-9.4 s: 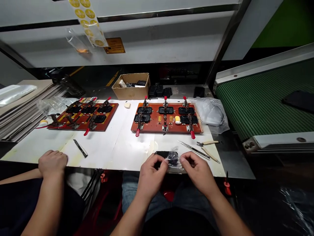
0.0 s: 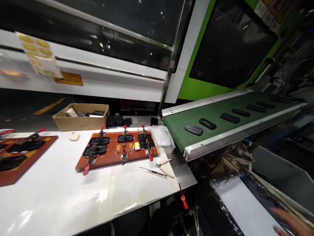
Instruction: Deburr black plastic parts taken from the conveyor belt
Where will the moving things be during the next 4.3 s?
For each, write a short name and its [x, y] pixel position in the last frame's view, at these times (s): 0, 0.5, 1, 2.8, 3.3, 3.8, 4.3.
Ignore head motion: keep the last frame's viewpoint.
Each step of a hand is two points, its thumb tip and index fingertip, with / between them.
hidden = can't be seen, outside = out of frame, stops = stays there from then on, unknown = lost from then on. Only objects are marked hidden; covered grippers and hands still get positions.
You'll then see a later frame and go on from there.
black plastic cover: [194, 129] [189, 129] [171, 166] [27, 179] stops
black plastic cover: [208, 123] [208, 123] [208, 123] [142, 164] [119, 149] [124, 149] [124, 149]

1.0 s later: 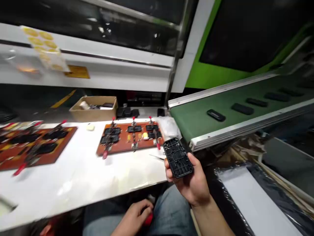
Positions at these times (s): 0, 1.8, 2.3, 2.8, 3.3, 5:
black plastic cover: [178, 157] [63, 162] [63, 162] [63, 162] [63, 162] hidden
black plastic cover: [216, 115] [151, 154] [130, 139] [134, 140] stops
red-handled toggle clamp: [134, 143] [134, 143] [134, 143] [131, 144] [133, 145] [134, 150]
left hand: [155, 208]/[155, 214] [136, 156]/[137, 152] [126, 137]/[124, 138] [131, 139]/[128, 135] [136, 151]/[132, 162] unknown
right hand: [188, 154]/[171, 159] [161, 140]/[156, 138] [152, 173]/[148, 172] [153, 170]/[148, 171] [152, 168]/[148, 170] [148, 175]/[145, 167]

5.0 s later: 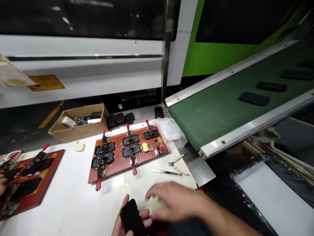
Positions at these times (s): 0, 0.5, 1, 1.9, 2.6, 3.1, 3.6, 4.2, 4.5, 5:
black plastic cover: hidden outside outside hidden outside outside [104, 215] outside [140, 235] outside
cream-handled side cutters: [176, 165] [175, 163] outside outside [167, 190] [177, 166] stops
slim utility knife: [166, 172] [166, 172] [166, 172] [166, 172] [166, 172] hidden hidden outside outside [159, 205]
right hand: [155, 209]/[149, 195] [184, 171]/[176, 160] outside outside [173, 169]/[170, 161] unknown

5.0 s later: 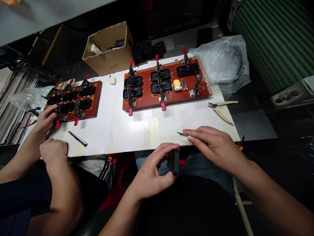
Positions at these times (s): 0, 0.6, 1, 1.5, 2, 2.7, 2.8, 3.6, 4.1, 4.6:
black plastic cover: [173, 161] [172, 154] [178, 135] [166, 149] [169, 154] [175, 165] [175, 164] [167, 128] [169, 133] [168, 133]
slim utility knife: [189, 136] [199, 144] [208, 141] [188, 151] [181, 164] [194, 135] [196, 131] [199, 117] stops
yellow and white sponge: [178, 85] [178, 85] [178, 85] [178, 85] [178, 85] [178, 85] [178, 85] [171, 87] [172, 124] [174, 121]
left hand: [173, 172]/[180, 147] [177, 166]/[167, 135] [165, 150]/[161, 138] [172, 159]/[169, 137] [172, 165]/[173, 141] [180, 175]/[183, 150] [181, 177]/[183, 151] [170, 141]/[163, 120] [174, 144]/[167, 123] [173, 144]/[167, 124]
right hand: [192, 142]/[182, 135] [183, 149]/[184, 147] [188, 141]/[193, 146] [193, 157]/[180, 144] [188, 167]/[175, 158] [196, 138]/[187, 131] [198, 131]/[192, 124] [171, 95]/[169, 88] [172, 126]/[169, 122] [172, 126]/[171, 124]

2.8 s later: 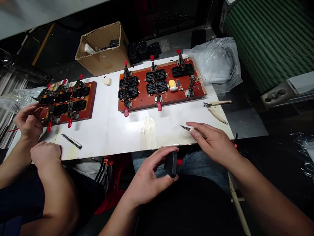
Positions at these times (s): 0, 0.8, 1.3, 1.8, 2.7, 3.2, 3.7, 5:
black plastic cover: [171, 164] [163, 128] [165, 133] [164, 132] [166, 132] [165, 133] [167, 134] [166, 136]
slim utility knife: [191, 130] [198, 117] stops
yellow and white sponge: [173, 85] [166, 87] [169, 124] [170, 121] [178, 140] [174, 127] [181, 138] hidden
left hand: [177, 176]/[178, 150] [167, 141]/[159, 120] [170, 143]/[163, 123] [169, 144]/[163, 124] [170, 143]/[165, 124] [170, 144]/[165, 124] [170, 145]/[165, 125] [167, 146]/[164, 125]
right hand: [193, 130]/[187, 123] [166, 95]/[164, 88] [168, 126]/[165, 122] [168, 125]/[166, 123] [176, 135]/[169, 136] [175, 132]/[169, 131] [177, 134]/[170, 131] [157, 79]/[164, 75]

